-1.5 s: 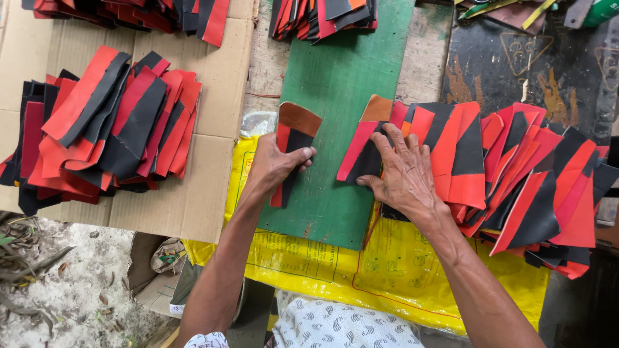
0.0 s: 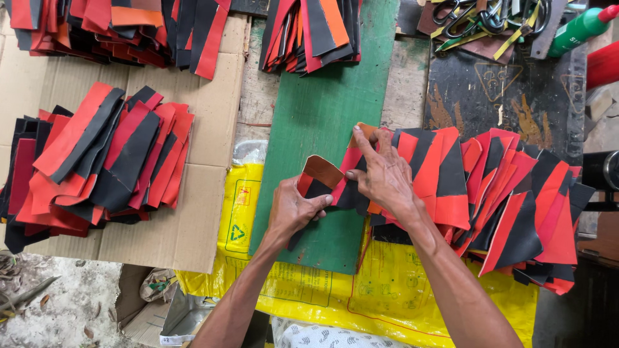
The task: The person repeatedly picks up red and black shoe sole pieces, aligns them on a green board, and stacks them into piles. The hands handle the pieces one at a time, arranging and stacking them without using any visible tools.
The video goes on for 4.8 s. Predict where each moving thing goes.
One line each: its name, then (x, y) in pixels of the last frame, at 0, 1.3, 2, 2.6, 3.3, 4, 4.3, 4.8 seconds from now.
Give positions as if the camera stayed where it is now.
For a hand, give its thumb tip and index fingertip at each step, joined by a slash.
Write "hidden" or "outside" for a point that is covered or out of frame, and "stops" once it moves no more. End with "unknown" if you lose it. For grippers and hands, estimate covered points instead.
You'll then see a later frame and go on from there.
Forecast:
red and black tapered piece with wide brown end: (314, 191) (297, 189) (301, 184) (314, 166) (312, 160) (300, 184) (307, 170) (265, 179)
crimson and black piece with tan end: (354, 172) (379, 159) (407, 188) (408, 200) stops
left hand: (331, 197)/(326, 189) (298, 180)/(308, 173) (303, 173)/(313, 168) (311, 160)/(325, 153) (309, 166)/(324, 144) (306, 180)/(319, 172) (267, 149)/(269, 121) (264, 211)/(239, 172)
right hand: (353, 175)/(360, 131) (381, 130)/(393, 103) (409, 167)/(417, 124) (503, 32)/(509, 16) (555, 52)/(566, 45) (391, 167)/(387, 146) (339, 209)/(336, 177) (308, 223)/(304, 190)

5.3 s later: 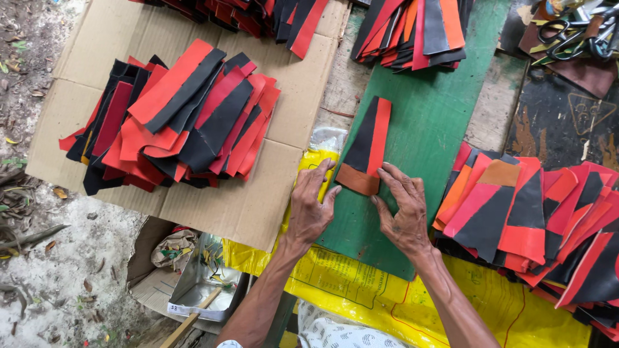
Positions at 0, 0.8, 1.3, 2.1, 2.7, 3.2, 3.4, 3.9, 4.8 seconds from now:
left hand: (337, 191)/(328, 158) (336, 189)/(326, 161) (325, 187)/(323, 158) (343, 164)/(358, 140) (335, 162)/(345, 140) (332, 181)/(334, 151) stops

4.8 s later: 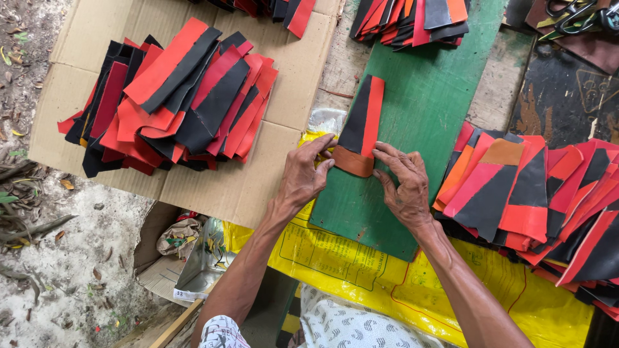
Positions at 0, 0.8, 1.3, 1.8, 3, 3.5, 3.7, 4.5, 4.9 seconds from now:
red and black tapered piece with wide brown end: (361, 129) (361, 129) (361, 129) (361, 129) (362, 127) (367, 124) (370, 118) (384, 122) (369, 125)
left hand: (330, 162)/(333, 133) (331, 162)/(333, 133) (337, 160)/(336, 132) (336, 170)/(336, 135) (336, 146)/(343, 118) (341, 138)/(346, 111) (347, 132)/(350, 104) (364, 132)/(364, 109) (344, 137)/(345, 117)
right hand: (376, 174)/(375, 150) (383, 169)/(375, 152) (378, 172)/(375, 152) (368, 180)/(374, 152) (364, 180)/(375, 154) (367, 174)/(377, 150) (371, 168)/(381, 144) (390, 163)/(391, 145) (381, 169)/(379, 148)

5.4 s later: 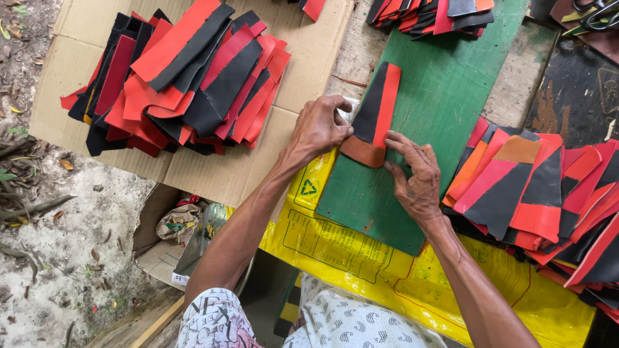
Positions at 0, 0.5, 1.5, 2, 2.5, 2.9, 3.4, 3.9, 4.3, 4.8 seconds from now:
red and black tapered piece with wide brown end: (374, 117) (372, 117) (235, 105) (252, 91) stops
black and orange piece with red end: outside outside outside outside outside outside outside outside (408, 96) (388, 106)
crimson and black piece with red end: hidden hidden hidden hidden hidden hidden hidden hidden (381, 132) (367, 138)
crimson and black triangular piece with dark brown end: hidden hidden outside outside outside outside outside outside (439, 68) (410, 82)
left hand: (349, 129)/(349, 109) (348, 128)/(346, 108) (225, 120)/(201, 95) outside outside outside outside (396, 18)/outside (399, 107)/(411, 88) (368, 106)/(390, 97)
right hand: (387, 165)/(387, 141) (388, 166)/(388, 140) (485, 28)/(494, 17) (466, 19)/(478, 17) (479, 16)/outside (437, 11)/outside (435, 20)/outside outside (417, 93)/(446, 55) (394, 139)/(409, 110)

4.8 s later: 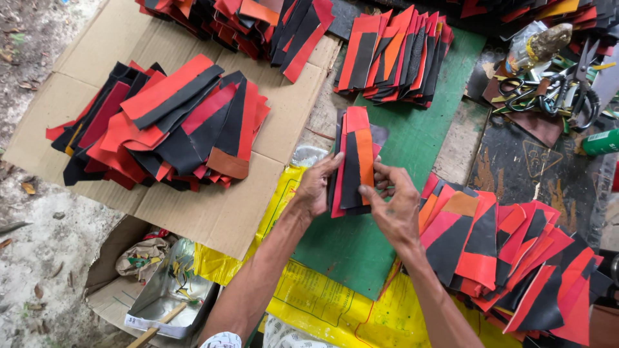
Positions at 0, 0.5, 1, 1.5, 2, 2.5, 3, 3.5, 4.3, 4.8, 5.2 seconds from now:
black and orange piece with red end: (359, 158) (365, 162) (469, 138) (422, 172) (339, 23) hidden hidden hidden hidden hidden hidden
crimson and black piece with red end: (339, 184) (342, 184) (352, 168) (359, 171) (360, 175) (422, 181) (456, 186) (453, 184) (518, 213) stops
crimson and black triangular piece with dark brown end: (378, 140) (348, 139) (337, 144) (341, 145) (344, 150) (398, 155) (417, 159) (368, 161) (371, 167) (415, 165) (372, 185)
narrow black and red piece with tan end: hidden hidden hidden hidden hidden hidden hidden hidden (346, 205) (295, 153) (309, 171)
left hand: (342, 156)/(361, 151) (352, 164)/(360, 149) (344, 164)/(352, 154) (350, 172)/(353, 156) (351, 181)/(354, 164) (399, 183)/(397, 178) (412, 186)/(411, 181) (358, 153)/(374, 158) (359, 168)/(371, 170) (308, 146)/(314, 142) (318, 168)/(325, 161)
right hand: (363, 187)/(376, 164) (372, 178)/(378, 167) (465, 161)/(466, 147) (426, 182)/(430, 171) (386, 22)/(371, 11) (419, 239)/(426, 225) (413, 204)/(430, 190) (405, 207)/(438, 178) (439, 221)/(454, 196) (426, 193)/(422, 187) (378, 236)/(384, 214)

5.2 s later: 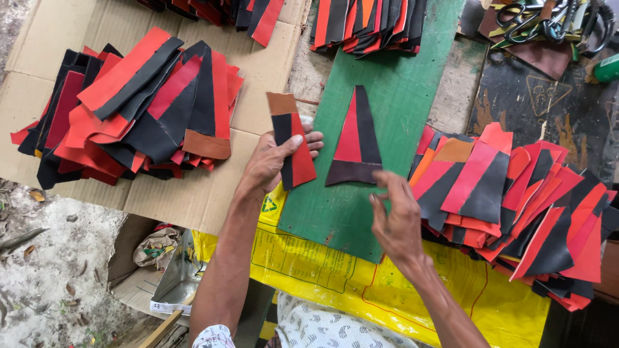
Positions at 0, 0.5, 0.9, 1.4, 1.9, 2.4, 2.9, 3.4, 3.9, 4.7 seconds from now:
crimson and black triangular piece with dark brown end: (356, 143) (356, 143) (356, 143) (367, 150) (364, 152) (372, 154) (495, 162) (490, 171) stops
narrow black and red piece with tan end: (291, 141) (298, 140) (300, 145) (318, 124) (312, 133) (313, 137) (356, 137) (390, 151) (395, 154) (396, 154)
left hand: (299, 137)/(308, 127) (307, 138)/(314, 126) (307, 142)/(316, 130) (328, 125)/(338, 117) (322, 134)/(333, 122) (305, 115)/(331, 123) (357, 136)/(356, 124) (388, 147)/(387, 135) (387, 154)/(392, 137) (388, 154)/(395, 135)
right hand: (374, 198)/(378, 174) (386, 179)/(388, 159) (421, 189)/(429, 176) (371, 199)/(382, 170) (370, 195)/(376, 169) (374, 156)/(391, 143) (438, 185)/(443, 170) (414, 203)/(418, 181) (414, 202)/(413, 182) (424, 210)/(408, 195)

